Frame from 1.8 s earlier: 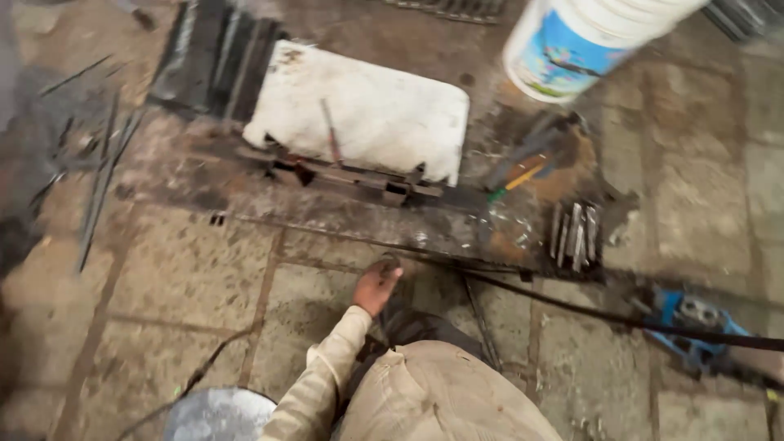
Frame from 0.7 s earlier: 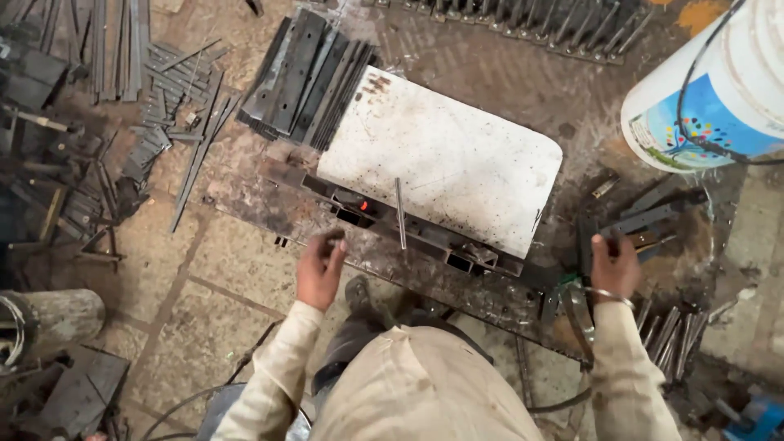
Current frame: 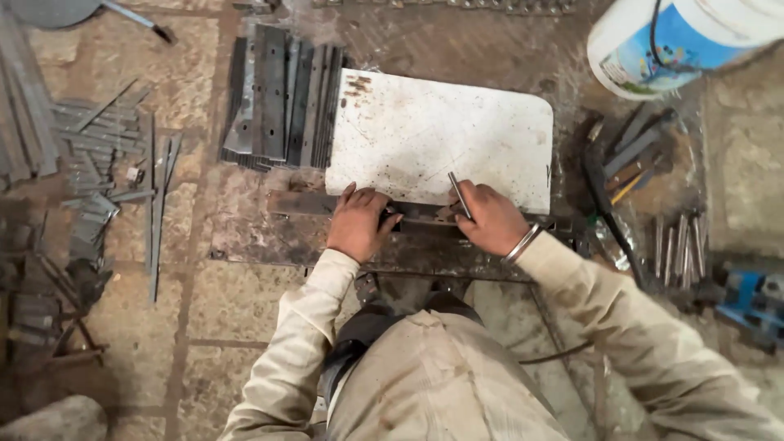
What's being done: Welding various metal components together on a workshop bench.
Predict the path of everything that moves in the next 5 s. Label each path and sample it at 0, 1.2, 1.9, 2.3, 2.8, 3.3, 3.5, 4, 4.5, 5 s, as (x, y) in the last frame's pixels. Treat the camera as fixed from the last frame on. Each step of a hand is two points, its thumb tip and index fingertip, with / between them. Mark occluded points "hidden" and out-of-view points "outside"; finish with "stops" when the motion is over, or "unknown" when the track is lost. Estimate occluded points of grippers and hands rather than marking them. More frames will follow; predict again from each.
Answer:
steel bracket with two welded pins: (423, 212) (423, 212) (423, 212) (423, 212) (423, 212) (423, 212) (423, 212) (423, 212) (423, 212) (442, 216)
short dark metal spacer: hidden hidden hidden (387, 202) (387, 201) (393, 199) (367, 171) (321, 258) (368, 217) hidden
short dark metal spacer: hidden hidden hidden hidden hidden (576, 212) (653, 202) (526, 266) hidden hidden
left hand: (398, 217)/(386, 204) (396, 216)/(387, 201) (392, 213)/(385, 197) (395, 214)/(388, 197) (402, 210)/(386, 185) (406, 204)/(391, 189) (391, 172)/(364, 155) (317, 233)/(315, 239) (331, 162)/(325, 158) (427, 217)/(424, 217)
right hand: (458, 219)/(460, 194) (463, 216)/(450, 202) (439, 260)/(460, 236) (436, 240)/(447, 226) (479, 258)/(496, 248) (561, 214)/(579, 203) (641, 207)/(659, 205) (530, 254)/(530, 263) (584, 186)/(586, 181) (458, 227)/(459, 222)

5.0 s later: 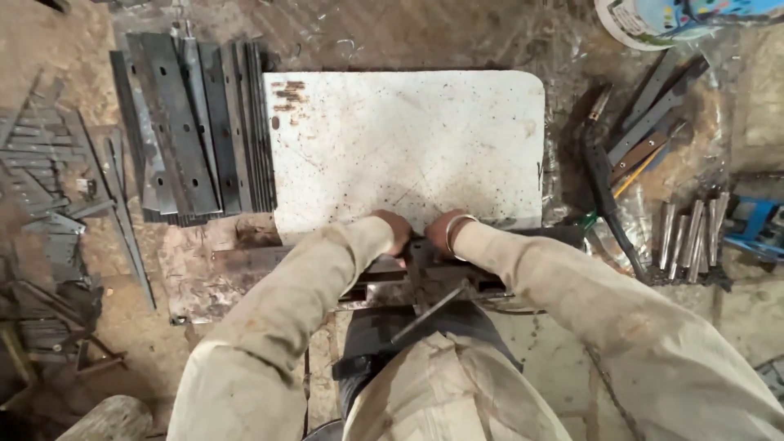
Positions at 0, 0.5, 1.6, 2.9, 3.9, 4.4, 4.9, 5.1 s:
steel bracket with two welded pins: (419, 245) (417, 244) (388, 93) (371, 77) (364, 106) (356, 148) (333, 132) outside
left hand: (401, 256)/(398, 250) (400, 249)/(398, 245) (377, 104)/(375, 94) (320, 155)/(311, 167) (319, 197)/(306, 198) (287, 172)/(281, 185) (274, 231)/(277, 242) (267, 264)/(272, 266)
right hand: (438, 256)/(440, 245) (436, 262)/(433, 242) (477, 157)/(488, 147) (447, 148)/(458, 152) (443, 172)/(456, 167) (455, 153)/(470, 155) (340, 34)/(393, 46) outside

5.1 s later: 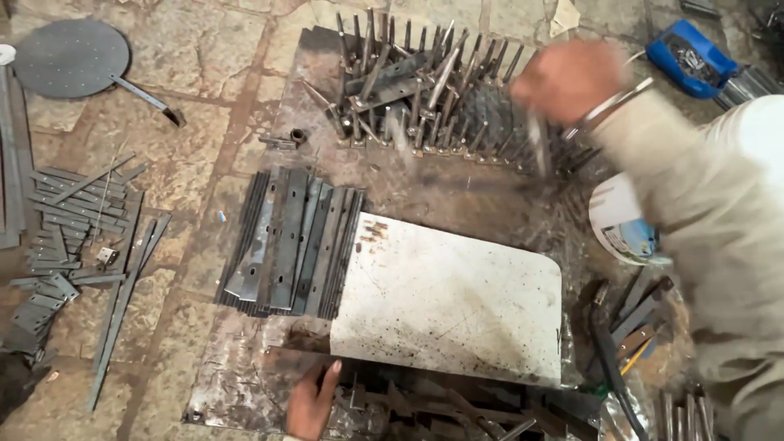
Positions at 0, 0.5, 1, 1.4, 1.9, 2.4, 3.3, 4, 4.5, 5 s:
steel bracket with two welded pins: (472, 181) (406, 80) (398, 95) (398, 95) (398, 95) (398, 95) hidden hidden hidden hidden
flat steel bar with holes: (284, 239) (284, 239) (284, 239) (284, 239) (284, 239) (282, 234) (527, 362) (462, 357) (467, 363) (463, 368)
left hand: (336, 364)/(330, 369) (313, 386)/(316, 400) (326, 389)/(324, 399) (309, 334)/(297, 331) (296, 291)/(278, 285) (307, 305)/(290, 295) (455, 359)/(454, 353) (408, 348)/(401, 344) (414, 355)/(407, 350) (410, 356)/(410, 356)
right hand: (510, 97)/(545, 107) (447, 61)/(442, 69) (494, 280)/(492, 252) outside/(642, 419) outside outside (631, 345)/(591, 351) (514, 365)/(509, 357) (519, 370)/(511, 365) (517, 373)/(512, 371)

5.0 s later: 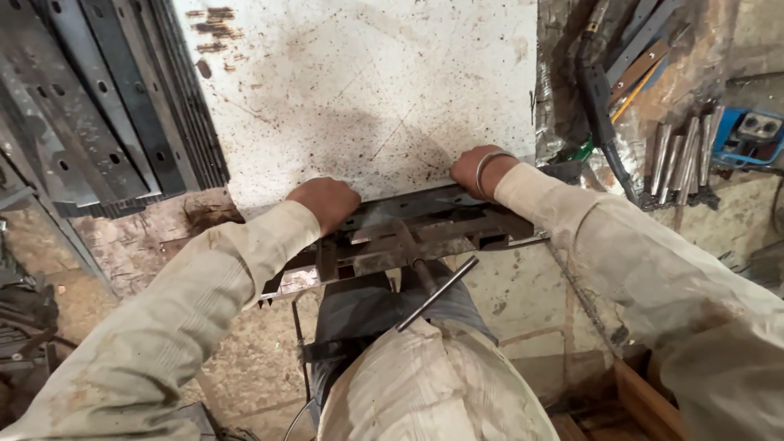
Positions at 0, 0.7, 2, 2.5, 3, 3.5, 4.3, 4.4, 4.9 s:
clamp screw with steel T-handle: (437, 293) (437, 293) (437, 293) (437, 293) (432, 345) (424, 320) (419, 306) (416, 324) (418, 289)
flat steel bar with holes: (404, 206) (420, 216) (408, 203) (411, 205) (409, 200) (410, 198) (410, 189) (413, 189) (402, 194)
left hand: (342, 210)/(344, 209) (360, 206)/(364, 203) (377, 196)/(380, 185) (377, 195)/(382, 186) (381, 197)/(389, 190) (383, 198)/(386, 189) (388, 190)/(384, 183) (387, 191)/(383, 184) (387, 197)/(385, 187)
right hand: (474, 185)/(469, 183) (444, 303)/(447, 285) (389, 233)/(418, 215) (398, 262)/(427, 243) (403, 373)/(436, 322) (426, 325)/(420, 286) (435, 293)/(432, 263) (433, 326)/(411, 302) (389, 285)/(433, 294)

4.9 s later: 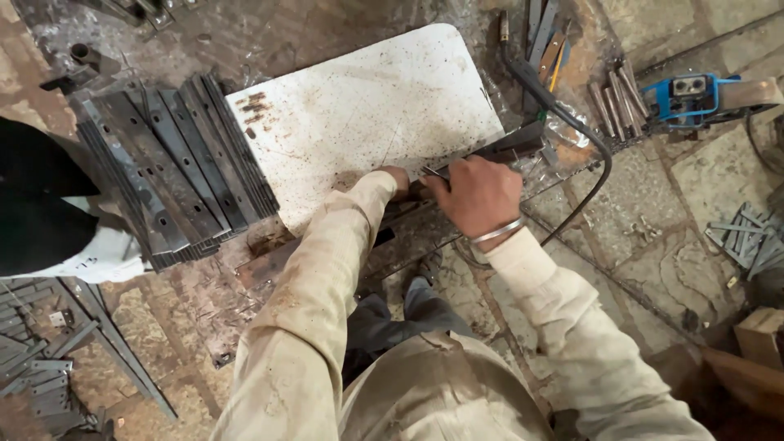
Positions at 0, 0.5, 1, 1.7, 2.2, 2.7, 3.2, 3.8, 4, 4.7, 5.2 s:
black welding torch with cable: (524, 76) (524, 76) (524, 76) (524, 76) (524, 76) (524, 76) (524, 76) (524, 76) (524, 76) (524, 76) (553, 68)
short dark metal spacer: hidden hidden hidden (550, 158) (527, 165) (508, 170) (555, 187) (545, 166) (544, 165) (493, 159) (495, 160)
flat steel bar with holes: (414, 190) (441, 186) stops
short round steel pin: hidden hidden (614, 126) (621, 93) (532, 157) (497, 160) (499, 157) hidden hidden hidden hidden
left hand: (402, 196)/(399, 192) (414, 158)/(417, 147) (448, 192)/(436, 163) (526, 172)/(500, 147) (513, 169)/(497, 157) (512, 164)/(485, 156) (516, 181)/(488, 152) (516, 181)/(485, 154) (517, 183)/(486, 156) (507, 186)/(484, 156) (510, 183)/(488, 154)
right hand: (421, 185)/(457, 185) (523, 187)/(540, 199) (605, 131)/(618, 131) (628, 99)/(631, 89) (535, 161)/(535, 149) (521, 191)/(516, 171) (562, 192)/(556, 175) (570, 162)/(553, 152) (573, 161)/(554, 148) (544, 87)/(547, 65) (554, 88)/(569, 57)

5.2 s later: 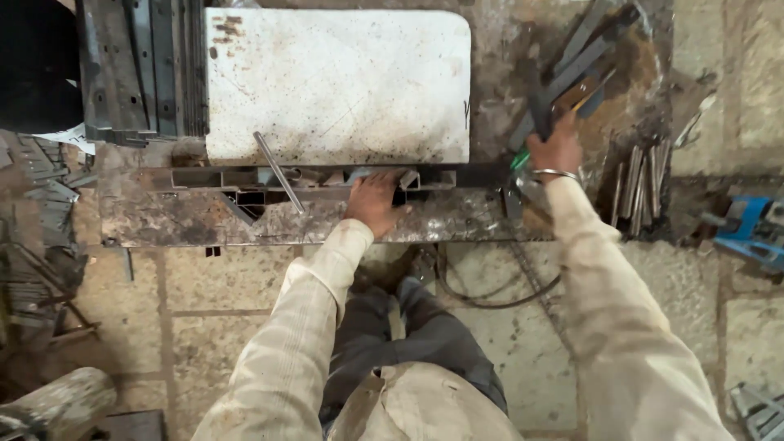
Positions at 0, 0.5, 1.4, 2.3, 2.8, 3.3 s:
black welding torch with cable: (540, 113) (491, 284) (438, 253) (440, 248) (448, 256) (442, 248)
short dark metal spacer: (409, 180) (410, 171) (409, 163) (414, 165) stops
right hand: (534, 136)/(563, 108) (485, 296)/(491, 289) (434, 269)/(437, 275) (435, 267)/(440, 277) (442, 274)/(446, 274) (437, 266)/(440, 272)

